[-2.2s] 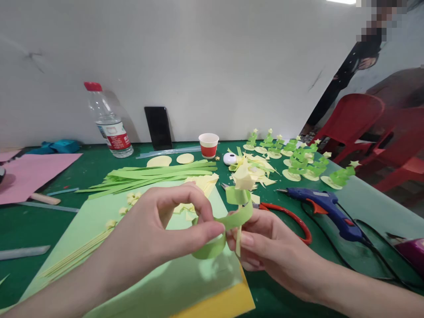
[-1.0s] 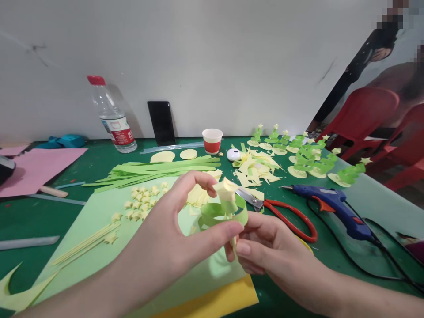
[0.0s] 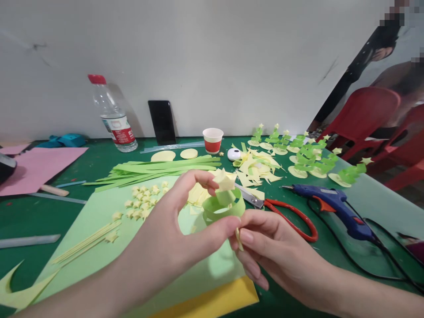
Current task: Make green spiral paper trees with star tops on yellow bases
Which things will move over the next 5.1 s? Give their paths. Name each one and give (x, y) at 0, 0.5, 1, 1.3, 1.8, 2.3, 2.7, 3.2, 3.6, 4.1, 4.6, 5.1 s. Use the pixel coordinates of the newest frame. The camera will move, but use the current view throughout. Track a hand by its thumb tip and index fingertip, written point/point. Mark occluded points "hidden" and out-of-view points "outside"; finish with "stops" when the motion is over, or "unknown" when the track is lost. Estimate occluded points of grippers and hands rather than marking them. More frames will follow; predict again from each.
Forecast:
green spiral paper tree with star top: (227, 204) (228, 209) (243, 190) (256, 180) (259, 188) (257, 189) (258, 191) (267, 184) (275, 181) (257, 212) (345, 141) (366, 102)
left hand: (232, 214)/(218, 197) (226, 215)/(218, 200) (201, 178)/(218, 186) (222, 196)/(223, 192) (243, 237)/(244, 250) (222, 208)/(220, 221) (225, 209)/(241, 224) (200, 179)/(204, 192) (219, 199)/(219, 216) (201, 187)/(205, 203) (195, 167)/(200, 184) (207, 192)/(203, 187)
right hand: (234, 234)/(235, 253) (235, 243)/(230, 253) (249, 218)/(251, 229) (260, 206)/(259, 217) (253, 199)/(258, 206) (251, 207)/(252, 209) (255, 210)/(247, 213) (261, 197)/(259, 200) (272, 198)/(271, 207) (252, 235)/(246, 243) (321, 175)/(314, 174) (353, 123)/(354, 145)

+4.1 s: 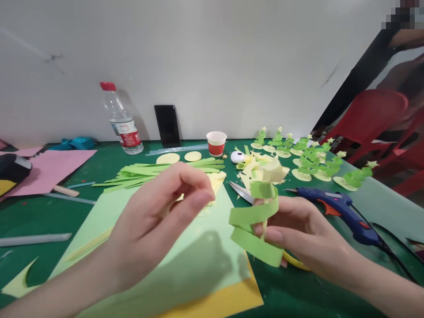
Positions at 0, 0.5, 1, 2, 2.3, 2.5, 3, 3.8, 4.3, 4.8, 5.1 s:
green spiral paper tree with star top: (261, 213) (344, 146) (366, 108) (274, 160) (265, 169) (265, 169) (267, 167) (267, 168) (274, 165) (285, 170) (290, 170)
left hand: (208, 189)/(212, 204) (200, 169)/(205, 186) (211, 194)/(208, 189) (203, 185)/(207, 188) (211, 194)/(206, 202) (204, 195)/(208, 199) (189, 178)/(191, 185) (233, 192)/(244, 182) (223, 163)/(236, 177) (237, 201)/(245, 175) (248, 214)/(255, 184)
right hand: (256, 234)/(250, 242) (323, 178)/(316, 177) (354, 127)/(356, 149) (275, 171)/(277, 169) (267, 181)/(267, 182) (267, 180)/(266, 182) (269, 177)/(270, 179) (268, 176)/(266, 179) (278, 180)/(275, 177) (299, 178)/(295, 188) (300, 184)/(296, 185)

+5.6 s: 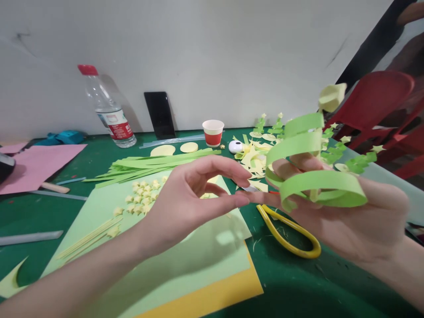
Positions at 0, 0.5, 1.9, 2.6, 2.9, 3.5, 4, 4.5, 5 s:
green spiral paper tree with star top: (309, 154) (311, 151) (309, 153) (315, 156) (317, 138) (274, 148) (264, 157) (251, 177) (236, 204)
left hand: (248, 199)/(247, 185) (247, 198)/(258, 195) (250, 207)/(255, 198) (242, 188)/(255, 203) (233, 177)/(222, 191) (233, 181)/(214, 201) (238, 186)/(233, 186) (231, 195)/(233, 186) (240, 220)/(240, 241)
right hand: (326, 171)/(320, 175) (333, 172)/(320, 172) (337, 172)/(320, 169) unknown

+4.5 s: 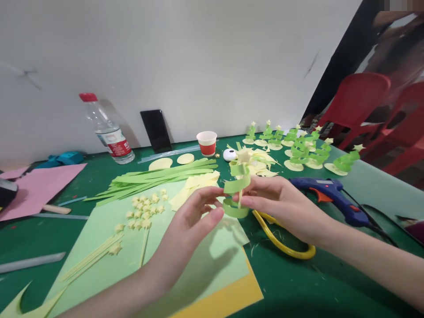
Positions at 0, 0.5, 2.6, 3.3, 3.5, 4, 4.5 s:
green spiral paper tree with star top: (238, 185) (228, 212) (221, 215) (222, 214) (223, 215) (227, 219) (228, 220)
blue hot glue gun: (329, 193) (329, 193) (329, 193) (329, 176) (328, 170) (273, 201) (273, 205)
left hand: (222, 204)/(224, 194) (233, 226)/(234, 246) (229, 220)/(224, 244) (231, 222)/(229, 245) (230, 224)/(227, 250) (233, 230)/(228, 259) (233, 232)/(229, 257)
right hand: (235, 202)/(235, 206) (224, 218)/(228, 227) (296, 246)/(305, 252) (326, 194)/(341, 192) (331, 197)/(345, 194) (276, 225)/(288, 218) (275, 225)/(296, 228)

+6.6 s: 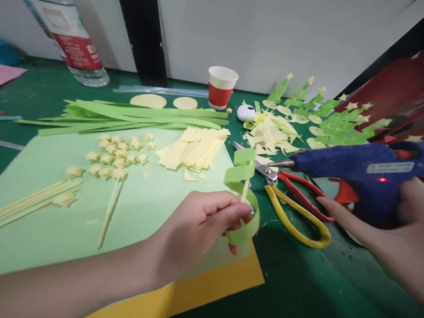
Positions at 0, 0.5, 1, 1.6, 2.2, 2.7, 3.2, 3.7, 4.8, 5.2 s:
green spiral paper tree with star top: (243, 191) (241, 190) (307, 180) hidden hidden hidden hidden hidden (334, 151) hidden
blue hot glue gun: (363, 170) (354, 164) hidden hidden hidden hidden hidden hidden hidden hidden
left hand: (247, 207)/(241, 247) (249, 201)/(234, 238) unknown
right hand: (318, 193)/(357, 202) (341, 165)/(365, 185) unknown

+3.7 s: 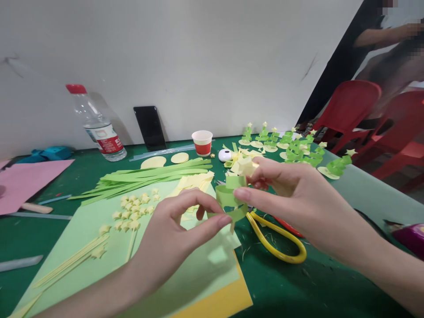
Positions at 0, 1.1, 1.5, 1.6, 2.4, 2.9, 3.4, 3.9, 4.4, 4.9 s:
green spiral paper tree with star top: (235, 194) (233, 196) (240, 180) (240, 177) (236, 188) (234, 194) (229, 204) (223, 213) (211, 184) (220, 192)
left hand: (227, 213)/(218, 225) (231, 219)/(223, 226) (183, 178)/(193, 199) (186, 183)/(196, 193) (218, 205)/(215, 234) (216, 201)/(220, 225) (203, 202)/(210, 217) (194, 199)/(206, 207) (195, 181)/(200, 180) (210, 189)/(213, 200)
right hand: (231, 193)/(253, 210) (229, 200)/(249, 213) (234, 180)/(246, 189) (235, 177)/(248, 186) (229, 189)/(242, 194) (227, 187)/(244, 196) (224, 190)/(247, 204) (222, 189)/(238, 206) (231, 176)/(233, 182) (236, 168)/(241, 179)

